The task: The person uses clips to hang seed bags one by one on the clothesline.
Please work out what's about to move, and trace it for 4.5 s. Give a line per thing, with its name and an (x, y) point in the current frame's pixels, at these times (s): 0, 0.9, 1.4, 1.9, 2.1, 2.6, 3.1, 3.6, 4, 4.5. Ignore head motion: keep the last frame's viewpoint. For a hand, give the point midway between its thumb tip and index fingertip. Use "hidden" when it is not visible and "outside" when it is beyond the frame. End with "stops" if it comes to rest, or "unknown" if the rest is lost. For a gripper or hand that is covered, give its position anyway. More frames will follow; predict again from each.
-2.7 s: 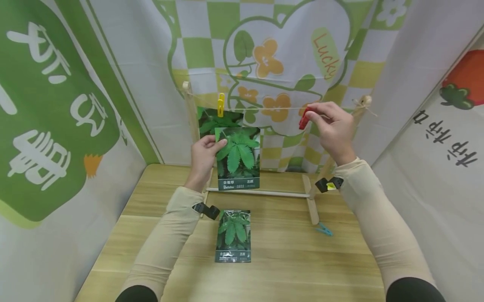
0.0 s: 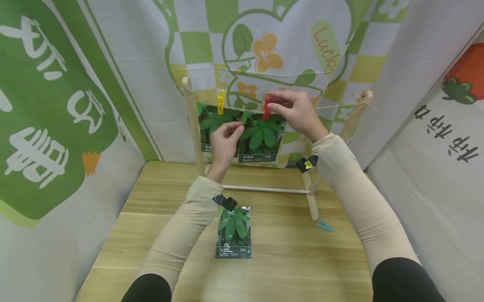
left hand: (237, 125) (232, 132) (230, 140) (229, 147) (229, 148) (228, 155) (226, 161) (222, 168) (221, 172) (221, 180)
right hand: (260, 101) (265, 120) (269, 136) (273, 145) (279, 146) (287, 152) (296, 159) (300, 164) (304, 168) (306, 176)

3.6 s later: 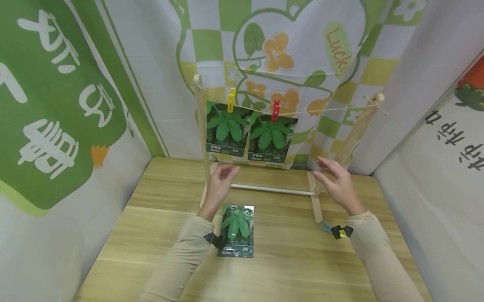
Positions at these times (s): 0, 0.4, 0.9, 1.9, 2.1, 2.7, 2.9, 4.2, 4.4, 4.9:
left hand: (229, 166) (227, 170) (227, 178) (224, 193) (224, 195) (226, 203) (227, 208) (232, 215) (232, 217) (226, 212)
right hand: (307, 165) (311, 170) (312, 177) (311, 191) (311, 193) (309, 201) (309, 205) (309, 218) stops

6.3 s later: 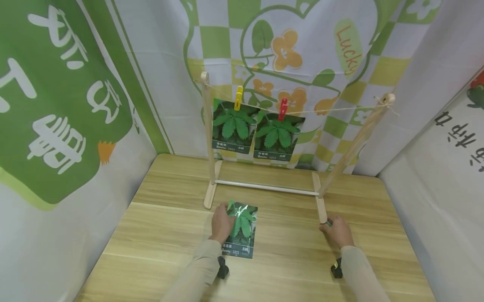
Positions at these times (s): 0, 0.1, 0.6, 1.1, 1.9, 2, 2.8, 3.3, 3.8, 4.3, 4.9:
green seed bag: (240, 229) (240, 229) (237, 228) (236, 229) (242, 222) (242, 221) (245, 211) (247, 201) (251, 190) (257, 181) (266, 174)
blue clip: (329, 223) (329, 223) (330, 226) (331, 226) (333, 223) (333, 223) (335, 207) (336, 196) (339, 181) (343, 166) (349, 148)
left hand: (226, 208) (226, 208) (222, 208) (222, 210) (226, 202) (227, 201) (227, 192) (230, 183) (233, 173) (238, 164) (246, 157)
right hand: (313, 221) (314, 221) (317, 225) (317, 223) (321, 214) (321, 213) (324, 198) (327, 188) (330, 175) (333, 161) (340, 144)

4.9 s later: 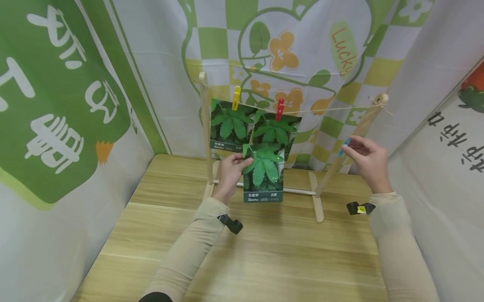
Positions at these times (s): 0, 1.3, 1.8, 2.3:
green seed bag: (263, 173) (299, 157) (313, 154) (324, 144)
blue clip: (344, 147) (347, 109) (344, 103) (338, 109)
left hand: (244, 157) (277, 142) (290, 138) (301, 131)
right hand: (336, 143) (341, 107) (338, 97) (331, 102)

